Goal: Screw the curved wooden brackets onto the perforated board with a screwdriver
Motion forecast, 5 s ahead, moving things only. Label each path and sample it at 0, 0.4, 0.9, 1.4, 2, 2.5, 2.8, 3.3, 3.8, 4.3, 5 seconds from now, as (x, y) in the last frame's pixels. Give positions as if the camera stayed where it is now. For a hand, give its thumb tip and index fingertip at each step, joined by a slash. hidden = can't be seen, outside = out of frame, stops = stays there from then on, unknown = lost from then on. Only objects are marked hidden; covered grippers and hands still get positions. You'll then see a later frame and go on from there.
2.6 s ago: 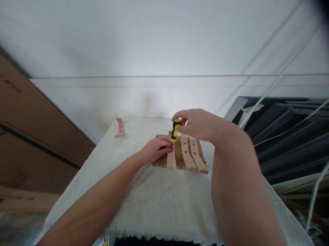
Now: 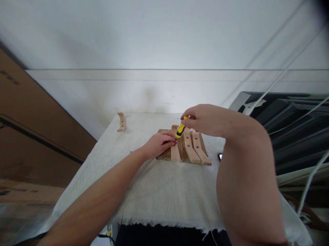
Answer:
right hand: (180, 120)/(185, 126) (177, 119)/(178, 121) (175, 122)/(178, 121) (178, 122)/(180, 121) (174, 121)/(183, 122) (171, 126)/(180, 126) (172, 122)/(176, 122) (173, 121)/(176, 122) (173, 117)/(178, 120) (174, 120)/(177, 122) (173, 124)/(179, 124)

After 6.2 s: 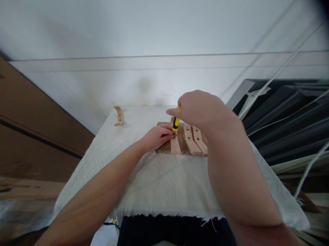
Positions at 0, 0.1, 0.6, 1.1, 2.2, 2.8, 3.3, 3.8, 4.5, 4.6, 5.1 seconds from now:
yellow and black screwdriver: (177, 120) (178, 121) (177, 120) (177, 122) (177, 122) (179, 122) (180, 122) (178, 122) (180, 122) (181, 126) (181, 125)
right hand: (169, 111)/(177, 109) (171, 113)/(176, 110) (173, 111)/(179, 110) (168, 110)/(178, 109) (171, 111)/(180, 111) (170, 113)/(178, 113) (172, 113)/(181, 110) (171, 113)/(178, 113) (176, 120)/(182, 119) (174, 118)/(183, 115) (177, 116)/(189, 117)

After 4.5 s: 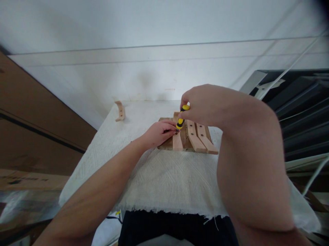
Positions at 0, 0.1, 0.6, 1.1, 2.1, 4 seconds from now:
yellow and black screwdriver: (182, 117) (184, 121) (184, 121) (161, 82) (118, 143) hidden
curved wooden bracket: (121, 111) (121, 111) (121, 111) (120, 113) (117, 115) (155, 123)
left hand: (175, 132)/(179, 134) (175, 132)/(179, 134) (175, 133)/(179, 135) (124, 94)/(128, 94) (109, 120)/(108, 120) (150, 125)/(156, 124)
right hand: (179, 115)/(184, 114) (177, 112)/(187, 110) (179, 111)/(192, 112) (162, 82)/(169, 80) (122, 151)/(124, 150) unknown

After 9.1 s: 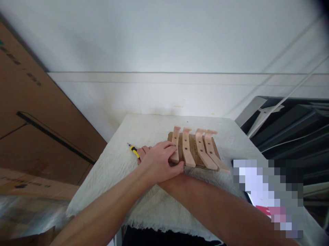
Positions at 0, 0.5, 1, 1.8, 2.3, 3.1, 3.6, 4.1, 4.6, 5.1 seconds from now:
yellow and black screwdriver: hidden hidden (146, 124) (225, 104) (233, 97) (223, 100) (222, 100) stops
small metal screw: hidden hidden hidden (154, 150) (163, 144) (175, 136) stops
left hand: (182, 163)/(178, 154) (143, 130)/(143, 140) unknown

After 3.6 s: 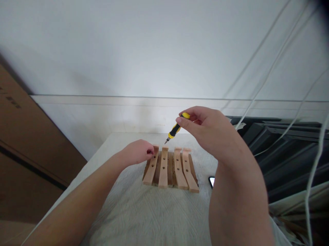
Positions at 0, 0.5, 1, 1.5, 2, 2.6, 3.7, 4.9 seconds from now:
yellow and black screwdriver: (177, 128) (177, 128) (176, 128) (176, 128) (175, 129) (175, 129) (161, 149) (157, 145)
right hand: (176, 117)/(179, 122) (176, 118)/(179, 122) (176, 118)/(178, 123) (176, 119)/(177, 123) (175, 119)/(176, 122) (173, 120)/(176, 124) (163, 148)/(160, 145) (161, 142)/(154, 138)

